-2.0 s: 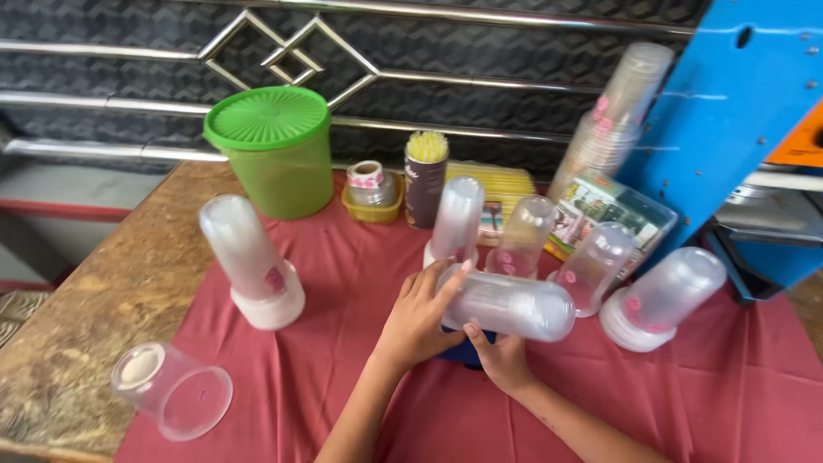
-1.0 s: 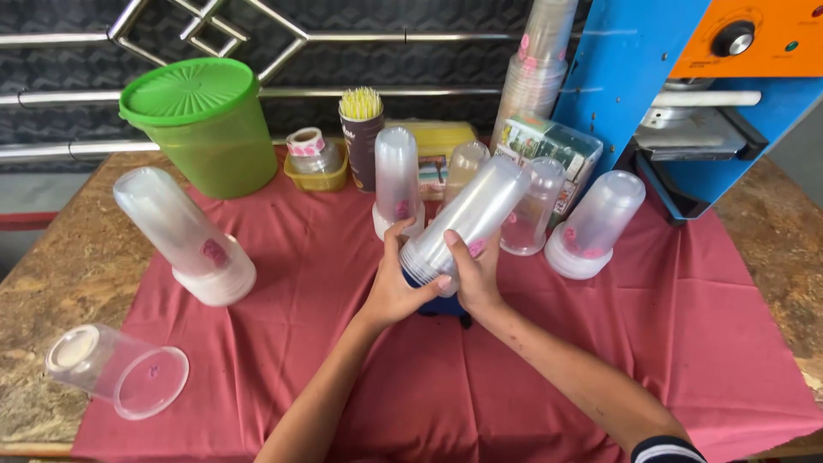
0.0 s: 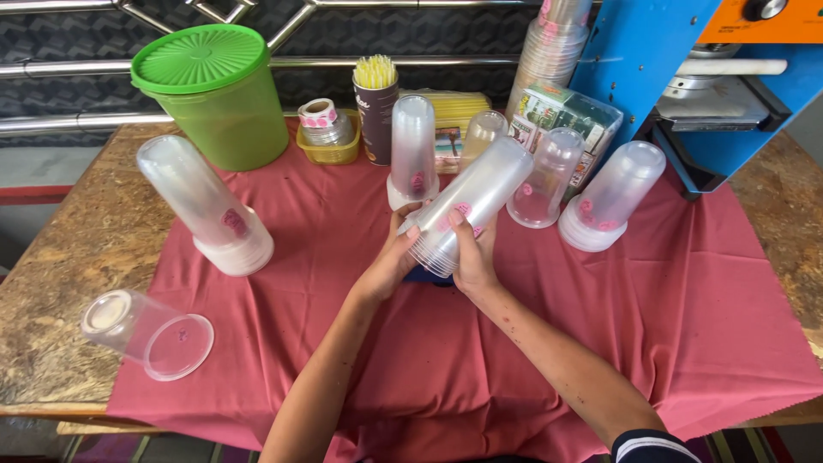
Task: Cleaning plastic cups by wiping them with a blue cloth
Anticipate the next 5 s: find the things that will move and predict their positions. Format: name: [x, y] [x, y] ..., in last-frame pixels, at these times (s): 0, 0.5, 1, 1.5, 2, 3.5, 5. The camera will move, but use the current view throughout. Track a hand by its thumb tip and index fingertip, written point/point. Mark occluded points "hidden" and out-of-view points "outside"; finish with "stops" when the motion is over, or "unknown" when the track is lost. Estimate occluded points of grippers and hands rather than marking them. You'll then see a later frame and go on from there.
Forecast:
stack of clear plastic cups: [463, 208] [433, 229] [356, 157] [366, 170] stops
clear plastic cup with pink sticker: [475, 198] [546, 186] [513, 193] [448, 209] [433, 214] [352, 209] [398, 266]
blue cloth: [431, 274] [431, 274] [431, 274] [431, 274] [431, 274] [427, 264] [444, 227]
left hand: [416, 223]/[420, 200] [374, 216]/[406, 217] [332, 207]/[337, 186] [376, 220]/[335, 192] [383, 229]/[342, 202] [339, 205]/[311, 193] [369, 210]/[417, 223]
right hand: [440, 207]/[467, 180] [514, 196]/[538, 166] [485, 202]/[508, 177] [436, 222]/[451, 192] [440, 222]/[426, 203] [411, 271]/[407, 249] [421, 256]/[435, 195]

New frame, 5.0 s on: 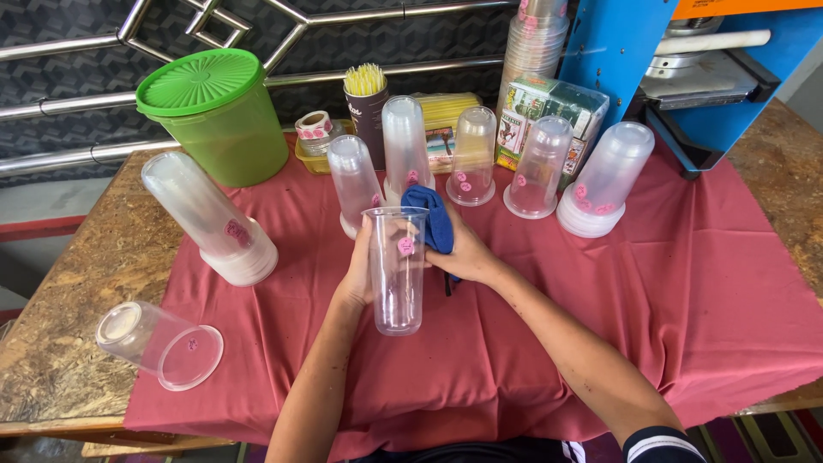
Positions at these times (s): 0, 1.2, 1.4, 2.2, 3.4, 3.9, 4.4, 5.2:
clear plastic cup with pink sticker: [396, 268] [388, 258] [390, 256] [386, 250] [379, 258] [386, 255] [394, 255] [377, 257]
left hand: [363, 214]/[412, 224] [348, 207]/[403, 220] [350, 207]/[407, 217] [342, 208]/[405, 213] [330, 211]/[389, 208] [336, 207]/[397, 207] [346, 198]/[402, 205] [326, 207]/[389, 207]
right hand: [420, 257]/[428, 195] [440, 238]/[418, 209] [434, 233]/[427, 206] [430, 223]/[430, 208] [441, 224]/[422, 197] [425, 225]/[419, 195] [428, 229]/[423, 203] [424, 264]/[414, 198]

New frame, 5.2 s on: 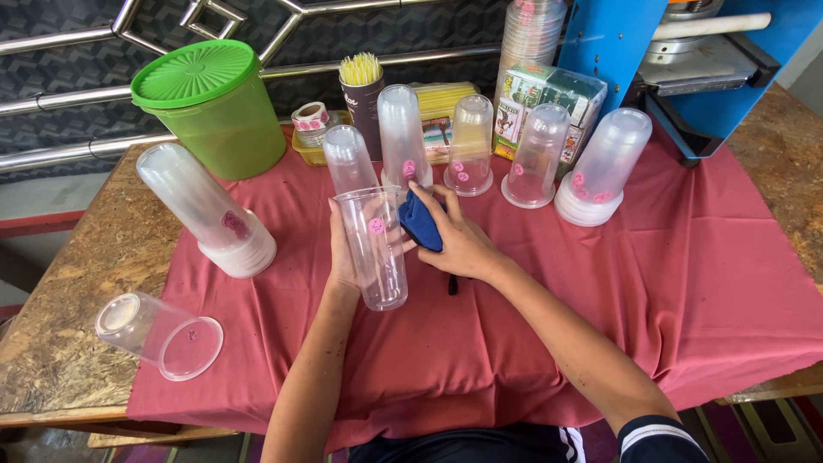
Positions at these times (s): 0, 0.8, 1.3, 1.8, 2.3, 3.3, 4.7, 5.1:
clear plastic cup with pink sticker: [375, 247] [375, 237] [350, 232] [343, 231] [338, 231] [329, 227] [381, 253] [384, 253]
blue cloth: [420, 221] [409, 244] [402, 268] [395, 273] [393, 271] [397, 267] [422, 233] [414, 243]
left hand: [324, 197]/[387, 197] [329, 194]/[379, 196] [292, 198]/[351, 196] [288, 199]/[345, 195] [280, 199]/[339, 195] [274, 202]/[334, 196] [352, 197]/[401, 214] [363, 196]/[402, 216]
right hand: [422, 253]/[411, 187] [411, 249]/[396, 225] [402, 269]/[385, 256] [389, 310]/[380, 255] [390, 289]/[371, 267] [408, 262]/[369, 248] [417, 234]/[404, 211] [410, 247]/[399, 227]

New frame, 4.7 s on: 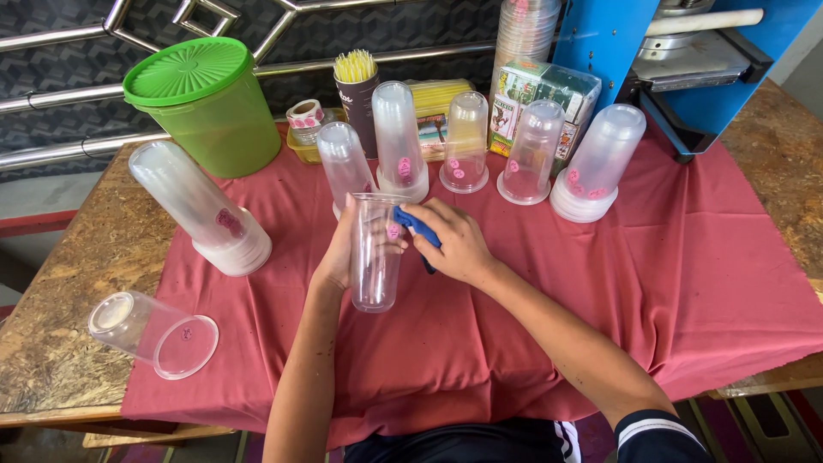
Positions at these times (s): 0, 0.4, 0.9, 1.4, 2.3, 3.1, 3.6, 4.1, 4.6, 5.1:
clear plastic cup with pink sticker: [377, 251] [380, 250] [359, 238] [339, 231] [376, 248] [373, 241] [373, 241] [382, 247] [385, 252] [383, 245]
blue cloth: [418, 230] [410, 240] [402, 265] [402, 267] [415, 241] [403, 259] [400, 267] [410, 246] [419, 232] [408, 251]
left hand: [347, 195]/[397, 212] [358, 193]/[398, 213] [312, 191]/[370, 198] [279, 191]/[340, 190] [354, 200]/[384, 199] [352, 193]/[383, 198] [340, 188]/[391, 209] [366, 198]/[391, 202] [371, 203]/[387, 211] [361, 201]/[372, 201]
right hand: [413, 232]/[400, 208] [406, 244]/[395, 224] [389, 275]/[376, 259] [391, 275]/[372, 260] [407, 244]/[396, 224] [390, 266]/[378, 248] [388, 275]/[373, 260] [400, 251]/[388, 230] [410, 236]/[398, 214] [396, 255]/[385, 234]

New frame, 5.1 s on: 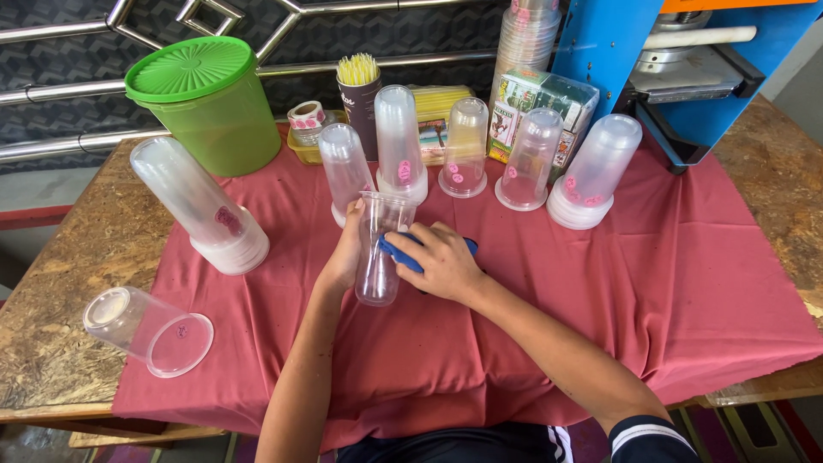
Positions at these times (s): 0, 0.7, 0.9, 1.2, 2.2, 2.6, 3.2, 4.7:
blue cloth: [408, 253] [398, 268] [399, 265] [409, 250] [420, 231] [419, 230] [420, 230] [396, 274]
left hand: [361, 203]/[372, 203] [362, 200]/[377, 201] [363, 199]/[377, 201] [376, 202]/[387, 206] [372, 202]/[384, 207] [402, 207]/[393, 199] [372, 205]/[378, 211] [360, 194]/[379, 205]
right hand: [395, 257]/[385, 235] [386, 279]/[372, 262] [387, 274]/[375, 256] [398, 257]/[387, 234] [414, 232]/[408, 210] [413, 230]/[408, 208] [413, 230]/[409, 209] [386, 289]/[371, 275]

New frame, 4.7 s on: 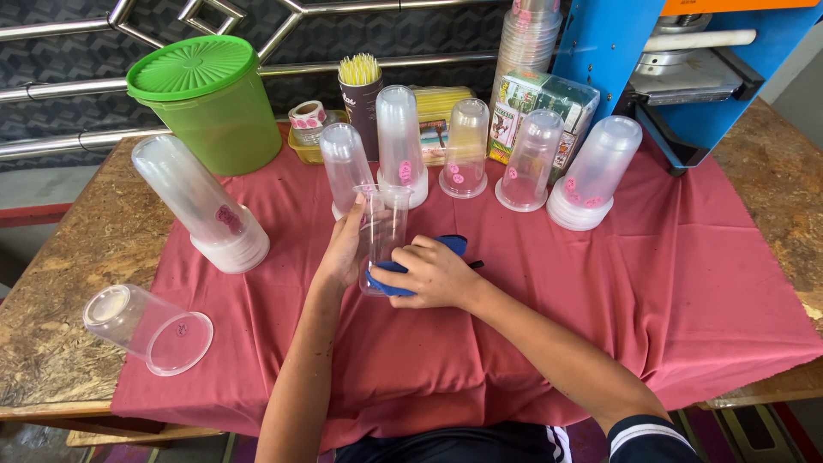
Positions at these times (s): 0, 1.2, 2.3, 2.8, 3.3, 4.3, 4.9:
clear plastic cup with pink sticker: [382, 239] [390, 243] [391, 245] [403, 220] [403, 206] [403, 193] [401, 190]
blue cloth: [397, 274] [413, 245] [426, 224] [438, 217] [439, 217] [449, 216] [457, 210]
left hand: [361, 194]/[380, 205] [382, 202]/[385, 198] [385, 205]/[385, 201] [382, 205]/[378, 176] [397, 215]/[377, 179] [419, 238]/[386, 195] [411, 231]/[378, 197]
right hand: [387, 289]/[372, 274] [400, 252]/[391, 231] [414, 230]/[413, 205] [425, 220]/[431, 192] [427, 222]/[432, 194] [443, 210]/[448, 183] [473, 196]/[466, 174]

